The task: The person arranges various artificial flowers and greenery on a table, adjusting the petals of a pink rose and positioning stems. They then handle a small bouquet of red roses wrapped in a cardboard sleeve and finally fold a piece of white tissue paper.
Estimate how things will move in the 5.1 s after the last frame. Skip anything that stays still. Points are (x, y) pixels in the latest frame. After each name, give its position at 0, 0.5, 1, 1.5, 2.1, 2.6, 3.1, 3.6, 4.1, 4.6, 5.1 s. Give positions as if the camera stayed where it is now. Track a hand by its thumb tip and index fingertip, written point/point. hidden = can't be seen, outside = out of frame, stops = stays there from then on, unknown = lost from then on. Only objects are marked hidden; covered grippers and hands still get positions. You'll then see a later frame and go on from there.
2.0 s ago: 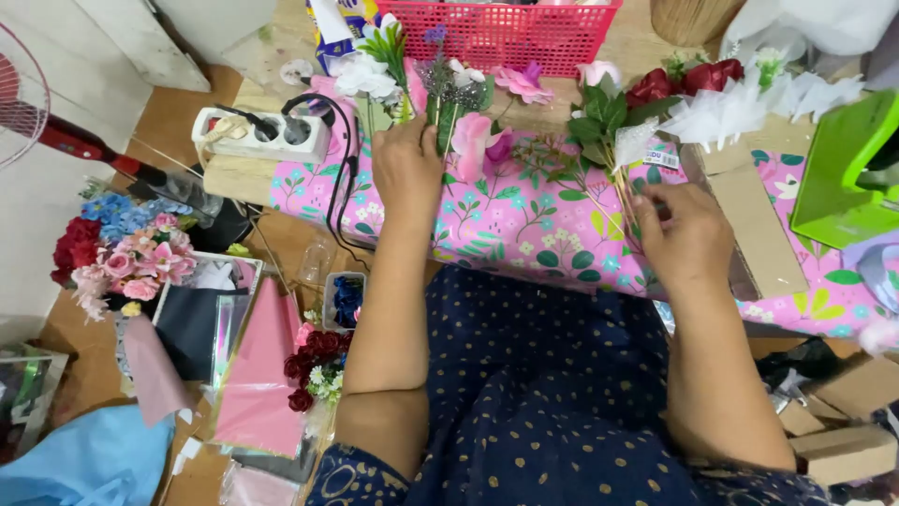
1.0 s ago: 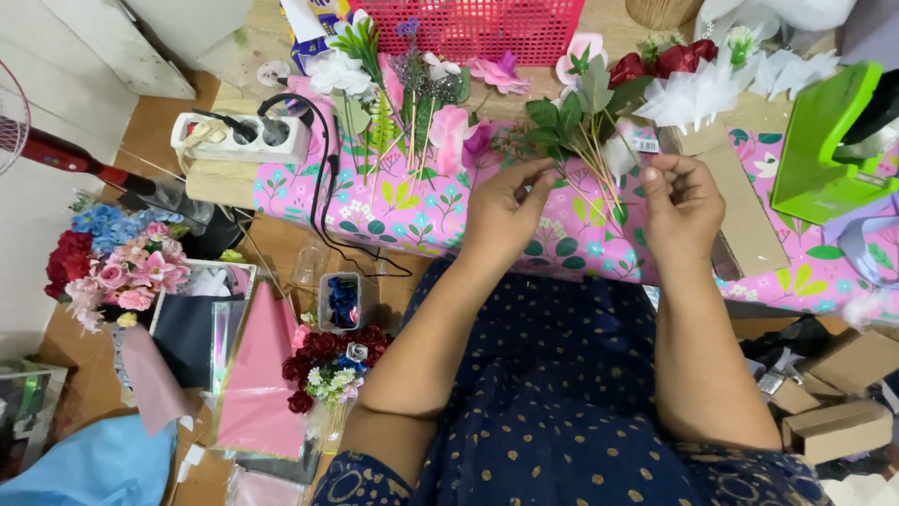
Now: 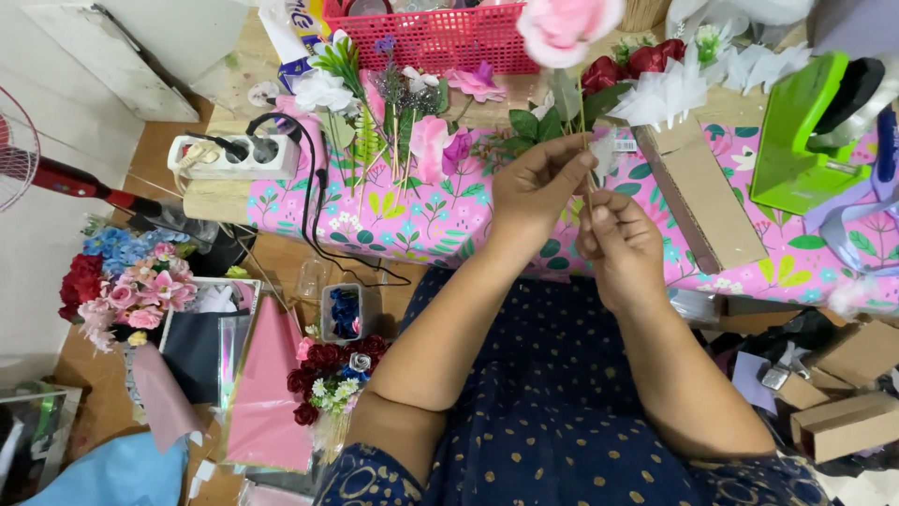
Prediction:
pale pink rose on a stick: (572, 42) (623, 122) (542, 164) (596, 237) (564, 276) (569, 280) (577, 289) (581, 272) (606, 293) (604, 281) (602, 290)
left hand: (589, 157)/(585, 139) (574, 218)/(575, 203) (572, 250)/(580, 220) (567, 263)/(540, 198) (579, 276)/(572, 248) (583, 277)/(574, 257) (594, 284)/(582, 268) (577, 261)/(576, 257) (580, 270)/(586, 269) (567, 264)/(585, 261) (574, 270)/(593, 265)
right hand: (598, 210)/(592, 199) (617, 171)/(632, 147) (583, 219)/(587, 208) (581, 229)/(595, 220) (625, 292)/(617, 272) (628, 275)/(616, 273) (634, 274)/(614, 278) (615, 240)/(610, 250) (613, 253)/(619, 263) (660, 257)/(639, 219) (617, 276)/(610, 229)

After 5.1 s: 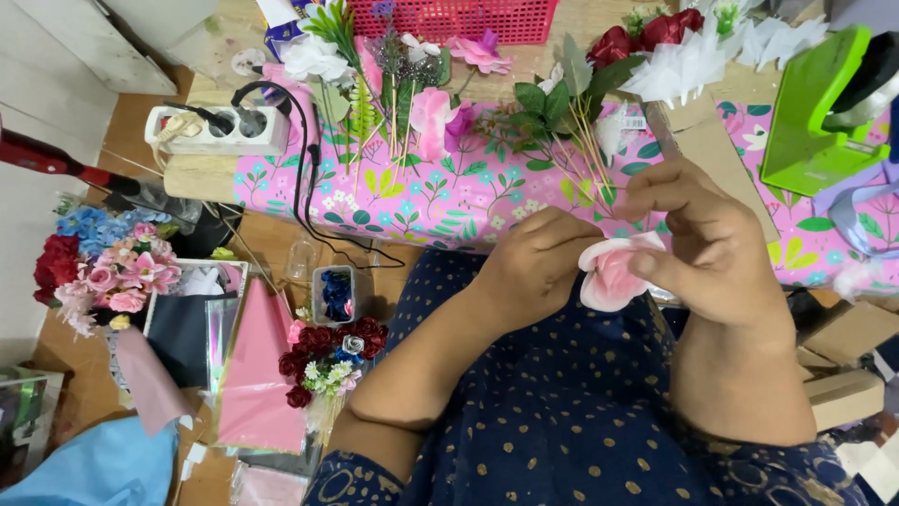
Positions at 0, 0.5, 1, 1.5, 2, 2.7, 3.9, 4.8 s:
pale pink rose on a stick: (617, 271) (612, 255) (528, 184) (352, 10) (411, 22) stops
small white flower on a stick: (552, 77) (552, 77) (552, 77) (552, 77) (552, 77) (533, 50) (696, 163) (609, 128)
left hand: (586, 250)/(606, 245) (578, 237)/(595, 235) (512, 205)/(524, 193) (347, 50)/(335, 23) (361, 57)/(359, 28) (532, 180)/(532, 163) (613, 261)/(612, 259) (546, 237)/(555, 239)
right hand: (634, 256)/(626, 207) (620, 269)/(628, 255) (609, 265)/(630, 184) (617, 177)/(624, 157) (603, 166)/(612, 178) (566, 177)/(568, 177) (657, 196)/(661, 202) (636, 246)/(637, 149)

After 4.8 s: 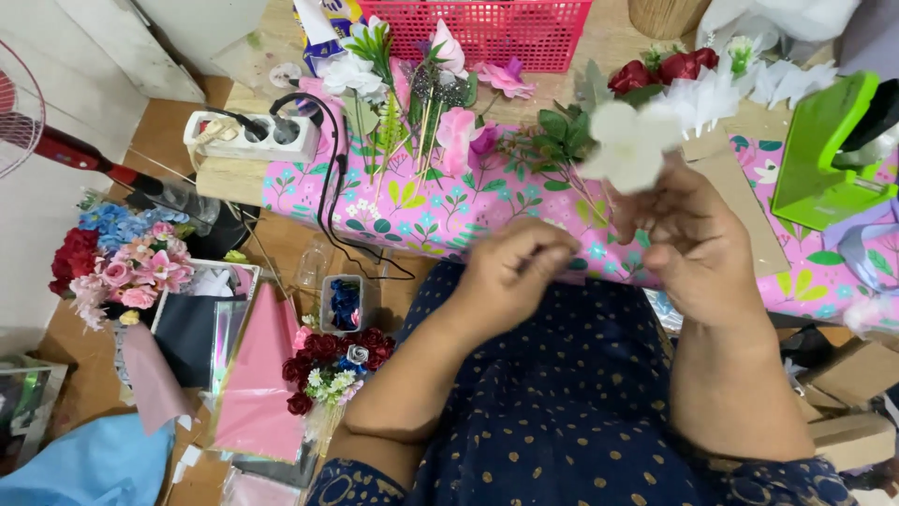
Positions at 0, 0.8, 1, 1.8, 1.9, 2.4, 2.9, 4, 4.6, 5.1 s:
small white flower on a stick: (632, 148) (405, 52) (400, 59) stops
light blue daisy sprig: hidden hidden hidden (639, 42) (645, 34) (618, 93) (666, 140) (666, 228) (727, 238) (712, 181)
left hand: (566, 248)/(574, 250) (386, 129)/(387, 124) (376, 128)/(378, 118) (549, 176)/(554, 164) (568, 178)/(571, 169) (614, 157)/(611, 145) (637, 204)/(638, 199) (629, 227)/(638, 234) (605, 228)/(615, 223) (590, 205)/(612, 205)
right hand: (652, 259)/(655, 169) (609, 187)/(615, 183) (616, 180)/(621, 177) (658, 154)/(676, 132) (658, 157)/(678, 135) (616, 211)/(644, 181) (652, 201)/(660, 205) (671, 230)/(678, 232) (701, 246)/(702, 231) (702, 230)/(705, 221)

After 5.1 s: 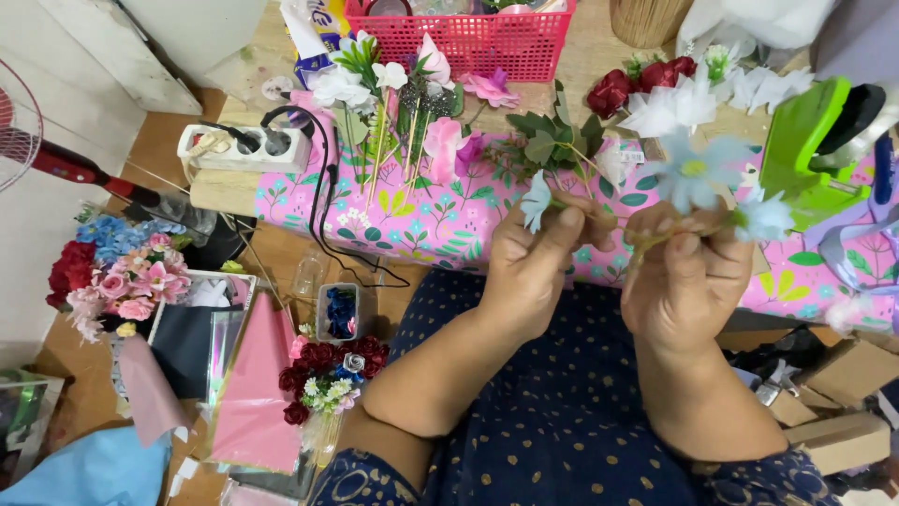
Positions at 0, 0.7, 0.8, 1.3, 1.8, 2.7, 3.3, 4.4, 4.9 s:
light blue daisy sprig: (681, 190) (752, 170) (760, 177) (744, 172) (570, 49) (395, 66) stops
dark jagged three-leaf sprig: (551, 132) (551, 132) (551, 132) (551, 132) (551, 132) (567, 100) (608, 101) (682, 134) (600, 128)
left hand: (574, 213)/(595, 213) (611, 247)/(618, 238) (617, 239)/(629, 234) (618, 236)/(626, 222) (519, 197)/(515, 182) (387, 156)/(384, 134) (578, 189)/(533, 136) (601, 229)/(597, 200) (583, 222)/(577, 207)
right hand: (683, 236)/(686, 227) (654, 241)/(664, 214) (643, 241)/(639, 211) (648, 229)/(653, 217) (617, 217)/(651, 141) (598, 151)/(600, 135) (599, 171)/(619, 151) (638, 204)/(647, 194) (581, 199)/(593, 187)

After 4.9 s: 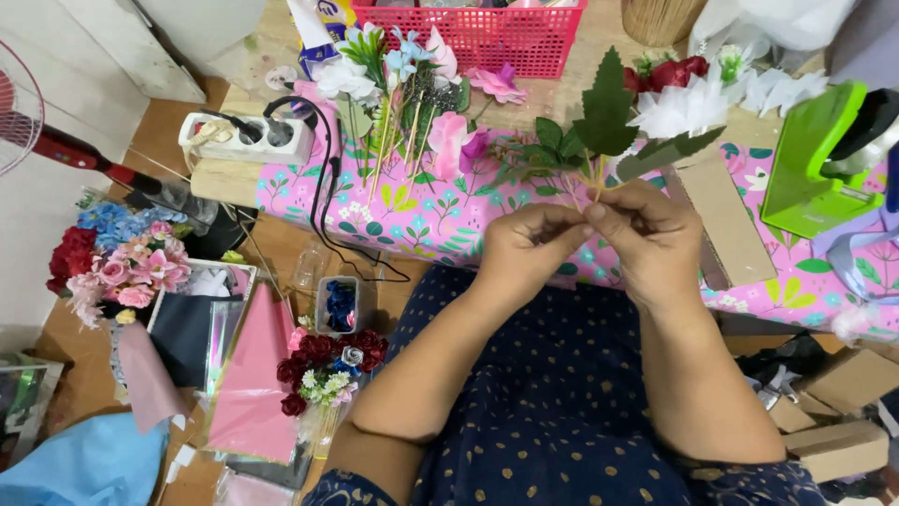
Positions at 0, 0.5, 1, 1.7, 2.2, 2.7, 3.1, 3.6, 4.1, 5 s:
dark jagged three-leaf sprig: (615, 134) (483, 133) (523, 122) (554, 141) (439, 120) (444, 125) (533, 130) (549, 132) (533, 136) (560, 149)
green veined rose-leaf sprig: (555, 143) (564, 143) (622, 102) (757, 92) (625, 131) (645, 123) hidden hidden hidden (618, 126)
olive jagged three-leaf sprig: (589, 134) (589, 134) (589, 134) (589, 134) (589, 134) (596, 115) (690, 80) (628, 144) (609, 147) (699, 157)
left hand: (593, 228)/(588, 213) (517, 194)/(511, 190) (534, 196)/(533, 191) (555, 210)/(560, 206) (481, 189)/(485, 189) (490, 196)/(494, 193) (552, 208)/(557, 202) (570, 206)/(573, 201) (555, 212)/(559, 208) (589, 216)/(591, 214)
right hand: (592, 205)/(605, 193) (570, 196)/(580, 194) (610, 169)/(616, 168) (678, 174)/(674, 177) (597, 188)/(610, 169) (606, 177)/(608, 169) (679, 155)/(675, 153) (647, 196)/(655, 188) (645, 189)/(650, 188) (601, 206)/(602, 197)

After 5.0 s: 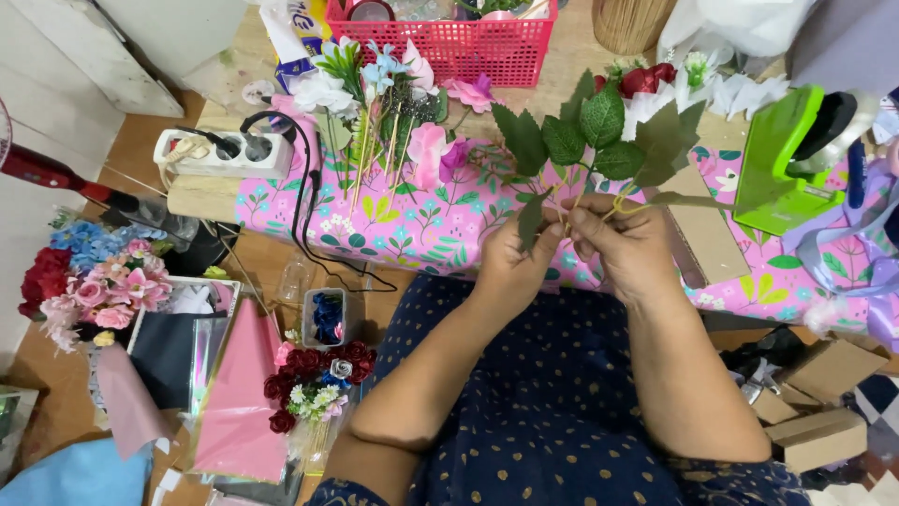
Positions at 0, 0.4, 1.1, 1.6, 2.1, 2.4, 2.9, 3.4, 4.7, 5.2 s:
dark jagged three-leaf sprig: (530, 157) (512, 163) (506, 154) (539, 144) (555, 154) (524, 144) (509, 131) (516, 134) (595, 131) (595, 131)
green veined rose-leaf sprig: (584, 134) (539, 140) (546, 136) (573, 140) (590, 135) (657, 145) (612, 118) (560, 126) hidden hidden
olive jagged three-leaf sprig: (660, 162) (650, 139) (653, 162) (634, 190) (622, 181) (727, 162) (670, 129) (602, 120) hidden hidden
brownish small-leaf sprig: (492, 162) (492, 162) (492, 162) (492, 162) (492, 162) (492, 162) (492, 162) (492, 162) (492, 162) (517, 102)
left hand: (561, 221)/(564, 219) (548, 224)/(547, 223) (552, 224)/(549, 216) (562, 232)/(557, 222) (570, 235)/(568, 227) (549, 228)/(548, 218) (533, 208)/(531, 198) (537, 209)/(534, 199) (522, 222)/(523, 213) (508, 192)/(513, 182)
right hand: (573, 211)/(574, 202) (573, 234)/(581, 179) (586, 228)/(599, 210) (583, 220)/(582, 239) (577, 218)/(584, 224) (619, 210)/(621, 213) (606, 180)/(602, 193) (612, 170)/(636, 147) (591, 189)/(607, 165) (567, 200)/(571, 184)

